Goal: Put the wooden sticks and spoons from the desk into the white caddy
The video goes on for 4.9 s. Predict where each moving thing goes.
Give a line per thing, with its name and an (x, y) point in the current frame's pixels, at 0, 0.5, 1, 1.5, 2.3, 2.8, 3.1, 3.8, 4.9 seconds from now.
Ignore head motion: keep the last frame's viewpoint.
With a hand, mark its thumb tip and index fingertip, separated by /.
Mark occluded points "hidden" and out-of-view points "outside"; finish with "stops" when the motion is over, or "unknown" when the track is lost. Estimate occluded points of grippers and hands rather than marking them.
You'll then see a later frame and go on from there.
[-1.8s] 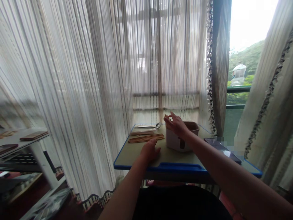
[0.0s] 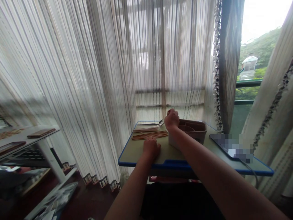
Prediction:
thin pale wooden stick: hidden hidden hidden (153, 142) (161, 142) (161, 141) (161, 141) (185, 125) (184, 119)
left hand: (158, 144)/(156, 141) (158, 143)/(155, 141) (158, 143)/(156, 141) (156, 142)/(155, 142) (159, 142)/(160, 142) (155, 143)/(153, 141) (157, 143)/(155, 141) (167, 145)/(157, 131) (167, 145)/(158, 135)
right hand: (169, 116)/(168, 112) (163, 117)/(173, 107) (165, 145)/(161, 141) (166, 148)/(163, 148) (169, 142)/(166, 140) (170, 145)/(167, 143) (170, 144)/(167, 141) (205, 117)/(216, 108) (195, 112)/(197, 105)

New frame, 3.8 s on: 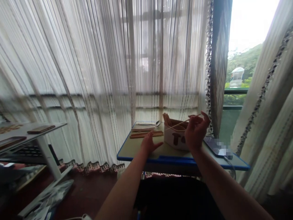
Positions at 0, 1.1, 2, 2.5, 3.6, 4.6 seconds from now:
left hand: (162, 143)/(154, 130) (161, 143)/(155, 134) (161, 143)/(155, 135) (162, 143)/(156, 140) (155, 140)/(150, 136) (150, 135)/(149, 135)
right hand: (192, 118)/(201, 111) (185, 114)/(187, 108) (170, 127)/(172, 123) (167, 129)/(167, 122) (170, 142)/(167, 137) (168, 148)/(167, 147)

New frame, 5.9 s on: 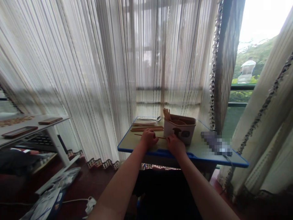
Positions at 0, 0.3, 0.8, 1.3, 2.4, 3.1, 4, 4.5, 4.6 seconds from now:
brown wooden chopstick: (152, 136) (156, 139) (156, 135) (155, 135) (158, 127) (190, 131) (191, 129) (189, 102) (188, 99)
left hand: (157, 138)/(155, 138) (157, 138)/(155, 140) (152, 129)/(145, 120) (151, 128)/(146, 122) (152, 129)/(148, 124) (153, 130)/(150, 129) (152, 131)/(150, 132) stops
right hand: (168, 138)/(168, 140) (164, 142)/(164, 143) (166, 140)/(166, 141) (167, 140)/(168, 141) (167, 139)/(168, 140) (187, 144)/(184, 138) (191, 135)/(190, 131) (188, 99)/(185, 100) (187, 96)/(186, 97)

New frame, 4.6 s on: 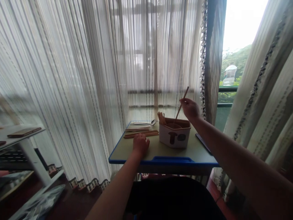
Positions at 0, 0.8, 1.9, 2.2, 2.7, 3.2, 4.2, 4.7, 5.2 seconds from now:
brown wooden chopstick: (182, 103) (183, 110) (172, 110) stops
brown wooden chopstick: hidden hidden (143, 135) (140, 136) (153, 133) (173, 128) (196, 102) (178, 106) (177, 109)
left hand: (148, 139)/(145, 139) (151, 131)/(150, 129) (151, 134)/(152, 134) (151, 131)/(152, 132) (156, 134)/(158, 133) (158, 135)/(159, 135) (159, 137)/(161, 134) (159, 137)/(160, 135) (156, 135)/(155, 132)
right hand: (181, 100)/(180, 101) (180, 115)/(180, 114) (184, 122)/(186, 117) (184, 122)/(192, 116) (169, 134)/(166, 129) (189, 123)/(186, 124) (192, 105)/(190, 108) (178, 108)/(178, 111) (178, 116)/(178, 117)

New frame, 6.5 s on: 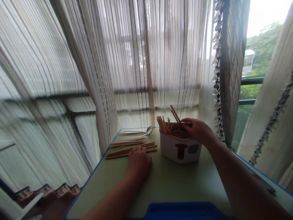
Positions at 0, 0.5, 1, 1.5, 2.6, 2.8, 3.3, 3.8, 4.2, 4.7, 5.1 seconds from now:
brown wooden chopstick: (175, 118) (175, 118) (175, 118) (175, 118) (175, 118) (175, 118) (175, 118) (175, 118) (179, 114) (190, 111) (190, 111)
brown wooden chopstick: (177, 117) (176, 116) (173, 116) (173, 116) (173, 116) (173, 116) (173, 116) (173, 116) (179, 112) (192, 110) (192, 110)
brown wooden chopstick: hidden hidden hidden hidden (142, 152) (156, 144) (157, 137) (152, 132) (153, 131) (157, 133) (162, 139)
left hand: (149, 156)/(146, 152) (149, 155)/(147, 153) (149, 155)/(147, 153) (147, 154)/(146, 154) (148, 152)/(149, 149) (147, 150)/(147, 147) (144, 147)/(145, 147) (142, 146)/(143, 144) (143, 145)/(143, 145) (144, 147)/(145, 146) (150, 150)/(150, 149)
right hand: (184, 125)/(181, 122) (181, 123)/(178, 122) (178, 122)/(175, 118) (177, 122)/(176, 122) (161, 149)/(155, 146) (171, 141)/(167, 137) (188, 122)/(182, 114) (171, 128)/(168, 126) (174, 126)/(176, 121) (183, 123)/(188, 120) (168, 136)/(165, 135)

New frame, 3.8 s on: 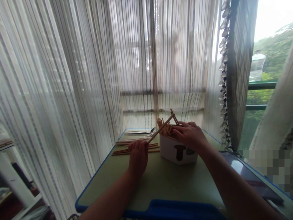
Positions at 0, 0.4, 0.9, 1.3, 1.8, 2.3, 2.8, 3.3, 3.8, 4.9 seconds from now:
brown wooden chopstick: (175, 120) (183, 116) (194, 114) stops
brown wooden chopstick: (176, 119) (184, 115) (196, 113) stops
brown wooden chopstick: (157, 133) (157, 132) (161, 134) (166, 140) (181, 130) (245, 118) (217, 110) (186, 116) (175, 120) (192, 117)
left hand: (146, 145)/(147, 144) (147, 145)/(147, 145) (148, 147)/(149, 146) (154, 150)/(154, 149) (154, 151)/(155, 151) (153, 151)/(153, 152) (154, 151)/(153, 153) (153, 150)/(152, 153) (152, 150)/(151, 153) (149, 149)/(149, 148)
right hand: (175, 130)/(172, 128) (178, 128)/(180, 124) (187, 126)/(192, 123) (172, 137)/(169, 136) (176, 135)/(175, 134) (227, 121)/(222, 121) (207, 114)/(204, 114) (184, 123)/(188, 126) (180, 119)/(182, 119) (188, 118)/(197, 120)

